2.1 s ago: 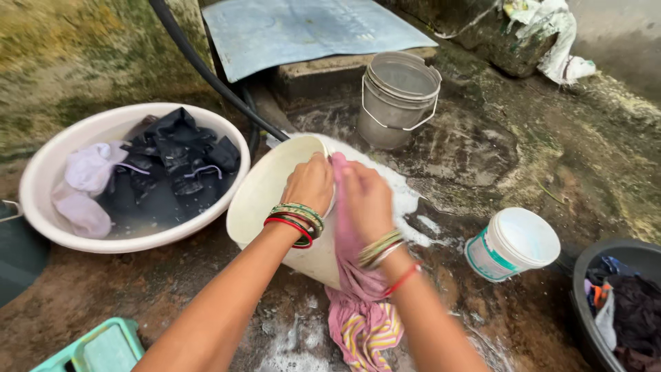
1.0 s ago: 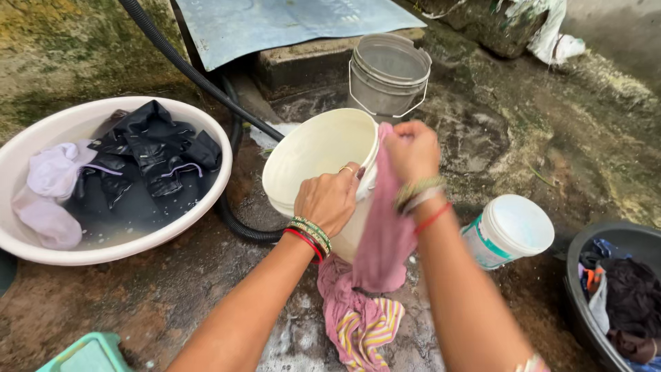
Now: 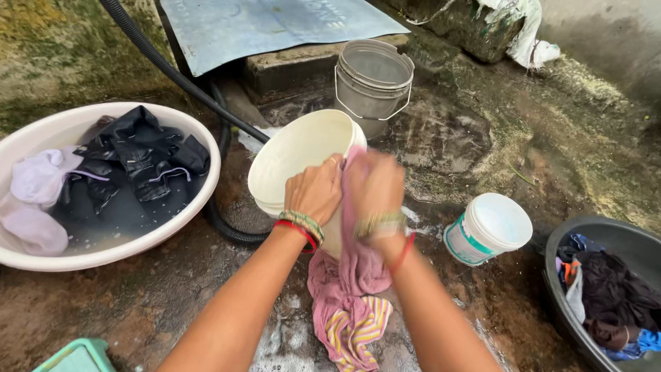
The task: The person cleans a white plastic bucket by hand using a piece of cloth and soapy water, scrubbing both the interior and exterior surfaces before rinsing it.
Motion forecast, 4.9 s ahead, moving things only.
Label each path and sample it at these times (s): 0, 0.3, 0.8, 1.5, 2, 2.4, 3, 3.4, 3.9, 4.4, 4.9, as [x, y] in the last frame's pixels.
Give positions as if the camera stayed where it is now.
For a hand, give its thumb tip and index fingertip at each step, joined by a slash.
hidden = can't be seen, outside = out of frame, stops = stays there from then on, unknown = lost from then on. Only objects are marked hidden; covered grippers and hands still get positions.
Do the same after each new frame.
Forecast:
large white plastic bucket: [312, 184] [314, 186] [310, 206] [304, 223] [304, 225] [302, 222] [304, 219] [301, 221] [297, 225] [298, 223] [291, 225]
pink cloth with yellow stripes: [356, 271] [364, 264] [372, 270] [350, 287] [354, 290] [360, 283] [350, 296] [347, 302] [345, 304] [363, 276] [342, 302]
left hand: [339, 167]/[341, 163] [336, 174]/[340, 165] [297, 154]/[304, 149] [328, 136]/[315, 163] [322, 130]/[314, 161] [312, 132]/[306, 163] [313, 131]/[310, 164] [312, 134]/[306, 166] [299, 140]/[295, 171] [302, 143]/[295, 176] [292, 142]/[287, 174]
right hand: [357, 159]/[359, 161] [370, 137]/[370, 135] [427, 185]/[416, 178] [348, 171]/[344, 162] [354, 160]/[353, 155] [358, 151]/[356, 148] [350, 160]/[344, 155] [339, 164]/[335, 161] [340, 179]/[330, 166] [355, 158]/[357, 157] [332, 166]/[332, 165]

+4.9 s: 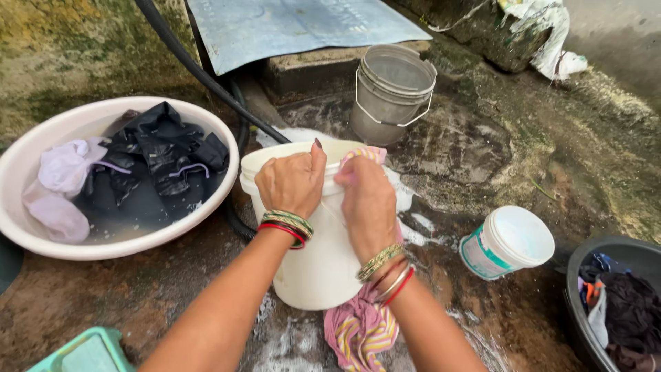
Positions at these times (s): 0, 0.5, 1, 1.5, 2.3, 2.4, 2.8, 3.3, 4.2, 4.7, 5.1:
large white plastic bucket: [312, 227] [312, 230] [291, 234] [334, 226] [336, 229] [335, 229] [333, 229] [313, 238] [316, 231] stops
pink cloth with yellow stripes: [359, 308] [360, 312] [350, 315] [384, 294] [391, 288] [368, 318] [365, 319] [372, 308] [362, 316] stops
left hand: [318, 145]/[310, 176] [321, 148]/[312, 179] [314, 150]/[299, 176] [346, 155]/[334, 180] [342, 160]/[330, 188] [344, 159]/[332, 187] [339, 155]/[328, 182] [315, 151]/[305, 180] [328, 149]/[318, 178] [328, 151]/[314, 182] [323, 147]/[312, 180]
right hand: [356, 171]/[356, 169] [342, 182]/[347, 162] [332, 174]/[336, 164] [380, 165]/[381, 160] [386, 167]/[385, 164] [376, 183]/[374, 180] [372, 184]/[367, 182] [363, 175]/[364, 169] [363, 186]/[357, 176] [374, 181]/[365, 169] [369, 179]/[358, 166]

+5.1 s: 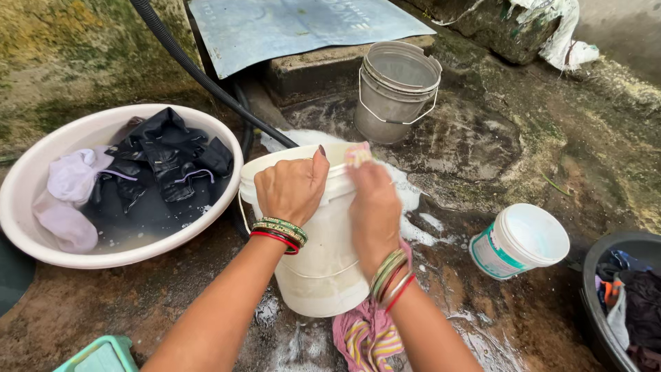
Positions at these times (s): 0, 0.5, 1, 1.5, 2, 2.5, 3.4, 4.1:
large white plastic bucket: [314, 232] [294, 239] [320, 241] [321, 240] [319, 242] [303, 244] [317, 241] [317, 242]
pink cloth with yellow stripes: [367, 318] [363, 328] [368, 329] [391, 299] [370, 326] [363, 333] [380, 299] [369, 328]
left hand: [321, 152]/[311, 185] [345, 158]/[326, 184] [337, 160]/[322, 187] [327, 162]/[312, 187] [323, 165]/[310, 192] [349, 163]/[328, 190] [339, 153]/[327, 182] [332, 153]/[319, 182]
right hand: [369, 183]/[357, 170] [358, 194]/[350, 184] [364, 195]/[357, 183] [374, 186]/[367, 175] [368, 199]/[356, 187] [361, 211]/[352, 199] [379, 179]/[370, 173] [369, 196]/[357, 185]

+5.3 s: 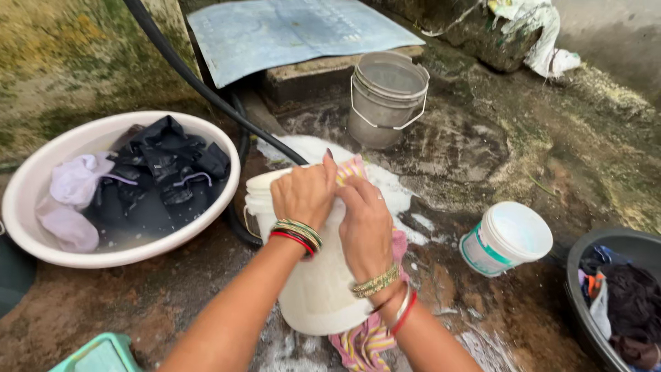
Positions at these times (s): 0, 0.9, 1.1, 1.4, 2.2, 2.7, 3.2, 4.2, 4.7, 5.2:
large white plastic bucket: [318, 248] [300, 227] [305, 226] [304, 225] [300, 223] [297, 227] [269, 227] [292, 240] stops
pink cloth with yellow stripes: [367, 329] [379, 279] [377, 278] [370, 281] [370, 275] [357, 304] [349, 309] [363, 300] [365, 290] [360, 310]
left hand: [334, 157]/[323, 183] [329, 154]/[311, 181] [338, 155]/[320, 183] [338, 150]/[322, 178] [334, 146]/[320, 174] [324, 150]/[311, 179] [306, 154]/[288, 182] [318, 155]/[307, 186] [321, 155]/[310, 187] [316, 153]/[307, 186]
right hand: [364, 196]/[350, 180] [376, 182]/[379, 170] [365, 181]/[367, 170] [372, 170]/[373, 163] [364, 170]/[357, 163] [346, 191]/[336, 182] [337, 205]/[326, 192] [354, 184]/[342, 176] [361, 181]/[349, 170] [351, 195]/[337, 180]

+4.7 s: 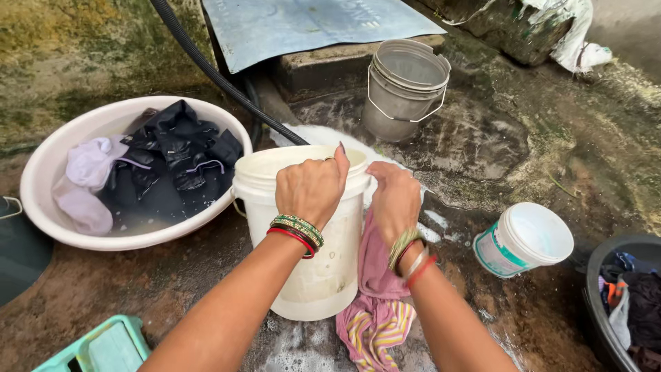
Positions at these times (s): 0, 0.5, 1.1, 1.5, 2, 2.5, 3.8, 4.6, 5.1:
large white plastic bucket: [308, 234] [305, 236] [309, 235] [306, 234] [297, 232] [290, 233] [308, 238] [307, 237] [300, 236]
pink cloth with yellow stripes: [378, 289] [373, 310] [374, 295] [374, 292] [365, 309] [362, 311] [375, 304] [369, 320] [374, 297]
left hand: [341, 150]/[327, 182] [335, 147]/[324, 180] [342, 147]/[330, 179] [333, 143]/[324, 175] [315, 144]/[306, 176] [298, 149]/[288, 183] [315, 158]/[303, 189] [330, 157]/[310, 187] [311, 156]/[288, 192]
right hand: [380, 178]/[367, 167] [369, 192]/[355, 176] [365, 171]/[363, 165] [367, 168]/[354, 160] [349, 182]/[338, 169] [348, 178]/[335, 166] [365, 170]/[356, 162] [368, 194]/[357, 181] [363, 173]/[355, 162]

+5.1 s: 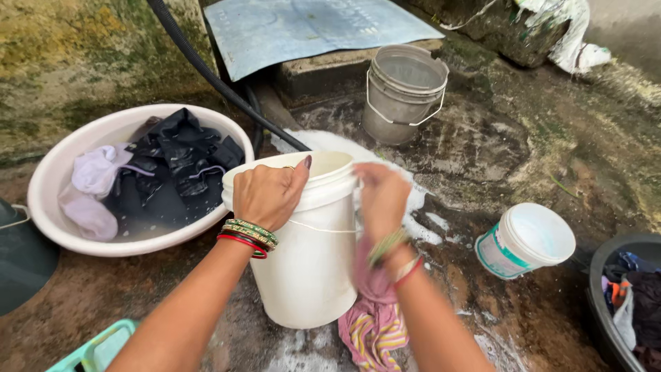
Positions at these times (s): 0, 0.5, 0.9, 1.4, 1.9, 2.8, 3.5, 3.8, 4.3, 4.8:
large white plastic bucket: [299, 240] [315, 246] [316, 247] [311, 247] [315, 243] [305, 248] [315, 244] [323, 242] stops
pink cloth with yellow stripes: [374, 300] [378, 315] [387, 294] [385, 291] [381, 306] [380, 292] [372, 328] [381, 321] [386, 296] [386, 297]
left hand: [309, 162]/[287, 197] [349, 184]/[336, 196] [332, 183]/[308, 207] [310, 178]/[287, 206] [337, 171]/[331, 182] [308, 167]/[290, 192] [344, 169]/[329, 191] [357, 157]/[339, 179] [359, 157]/[343, 177] [354, 168]/[352, 175]
right hand: [361, 177]/[354, 167] [387, 200]/[374, 187] [384, 182]/[378, 174] [372, 175]/[365, 168] [378, 182]/[370, 173] [364, 177]/[360, 169] [365, 201]/[353, 189] [382, 199]/[369, 193] [382, 174]/[379, 171] [380, 173]/[371, 169]

